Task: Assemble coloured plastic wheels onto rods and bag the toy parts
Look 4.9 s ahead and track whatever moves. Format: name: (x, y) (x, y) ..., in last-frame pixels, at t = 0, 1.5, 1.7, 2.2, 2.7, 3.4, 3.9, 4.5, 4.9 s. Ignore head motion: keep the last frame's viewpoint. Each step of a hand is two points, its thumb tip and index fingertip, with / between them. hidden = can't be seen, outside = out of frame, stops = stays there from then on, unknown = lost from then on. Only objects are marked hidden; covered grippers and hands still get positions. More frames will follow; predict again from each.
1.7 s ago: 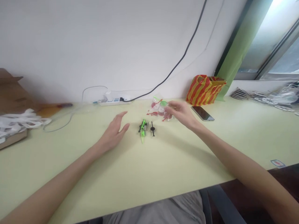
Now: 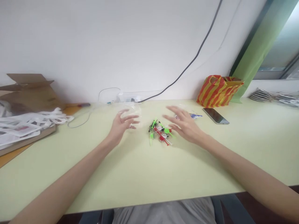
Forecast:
clear plastic parts bag: (132, 112) (133, 114) (122, 114) stops
clear plastic parts bag: (179, 116) (179, 116) (179, 116) (179, 116) (179, 116) (180, 115) (179, 116) (182, 111) (183, 115)
left hand: (136, 118)/(131, 111) (131, 117)/(128, 113) (119, 116)/(113, 111) (117, 118)/(115, 115) (127, 121)/(130, 114) (127, 120)/(128, 114) (132, 121)/(134, 113) stops
right hand: (170, 125)/(163, 117) (149, 115)/(149, 113) (154, 114)/(153, 109) (156, 113)/(153, 106) (171, 102)/(167, 95) (184, 121)/(179, 115) (182, 119)/(175, 119) (190, 109)/(191, 109) (189, 111)/(187, 107)

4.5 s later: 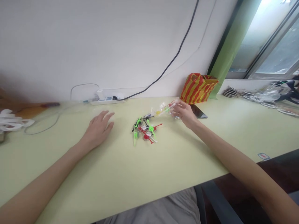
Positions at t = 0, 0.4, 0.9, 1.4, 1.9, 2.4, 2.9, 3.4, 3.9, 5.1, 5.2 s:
clear plastic parts bag: (164, 109) (165, 113) (161, 108) (154, 89) (136, 108) (136, 105) (95, 99) (99, 116) (99, 117) (101, 122) (102, 122)
left hand: (112, 123)/(115, 114) (114, 123)/(116, 115) (114, 122)/(116, 113) (125, 122)/(128, 118) (130, 122)/(132, 125) (136, 130)/(134, 135) (105, 114)/(106, 113) (97, 118)/(91, 114) (91, 121)/(88, 114) (108, 124)/(110, 122) (110, 126)/(110, 122)
right hand: (172, 107)/(174, 107) (171, 109)/(170, 105) (167, 97)/(166, 101) (172, 91)/(174, 96) (145, 123)/(150, 129) (147, 123)/(152, 125) (150, 121)/(151, 119) (160, 114)/(161, 110) (159, 115)/(160, 109) (162, 114)/(162, 110) (163, 115)/(162, 110)

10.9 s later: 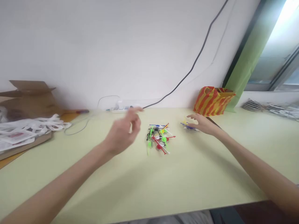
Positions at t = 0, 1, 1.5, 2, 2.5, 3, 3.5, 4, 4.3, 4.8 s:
clear plastic parts bag: (189, 125) (190, 123) (174, 124) (173, 133) (172, 133) (172, 134) (173, 133) (172, 130) (171, 134) (176, 131)
right hand: (189, 125)/(188, 120) (190, 124)/(185, 122) (182, 123)/(179, 124) (181, 125)/(179, 127) (183, 127)/(184, 128) (187, 132)/(190, 135) (185, 133)/(188, 135) (186, 124)/(188, 127) (183, 125)/(185, 127) (184, 123)/(186, 116)

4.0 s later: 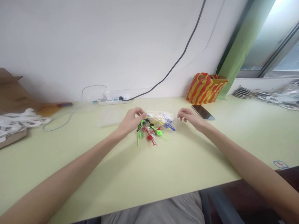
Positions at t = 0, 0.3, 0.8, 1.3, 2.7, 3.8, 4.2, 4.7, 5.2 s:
clear plastic parts bag: (161, 120) (160, 124) (165, 121) (156, 107) (110, 104) (107, 119) (104, 117) stops
left hand: (147, 114)/(146, 117) (148, 120)/(145, 125) (133, 119)/(136, 120) (144, 122)/(145, 117) (123, 114)/(117, 104) (119, 122)/(120, 116) (114, 124)/(117, 118) (113, 125)/(117, 117) (142, 150)/(148, 128)
right hand: (177, 114)/(179, 117) (173, 114)/(175, 116) (174, 112)/(176, 106) (162, 94)/(165, 86) (131, 113)/(137, 106) (176, 115)/(178, 108) (171, 120)/(168, 113) (163, 122)/(161, 118) (153, 149)/(143, 135)

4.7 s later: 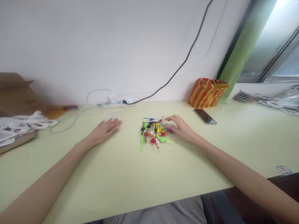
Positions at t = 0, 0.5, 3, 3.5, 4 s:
left hand: (117, 128)/(121, 120) (146, 153)/(152, 131) unknown
right hand: (166, 125)/(164, 121) (157, 152)/(147, 138) unknown

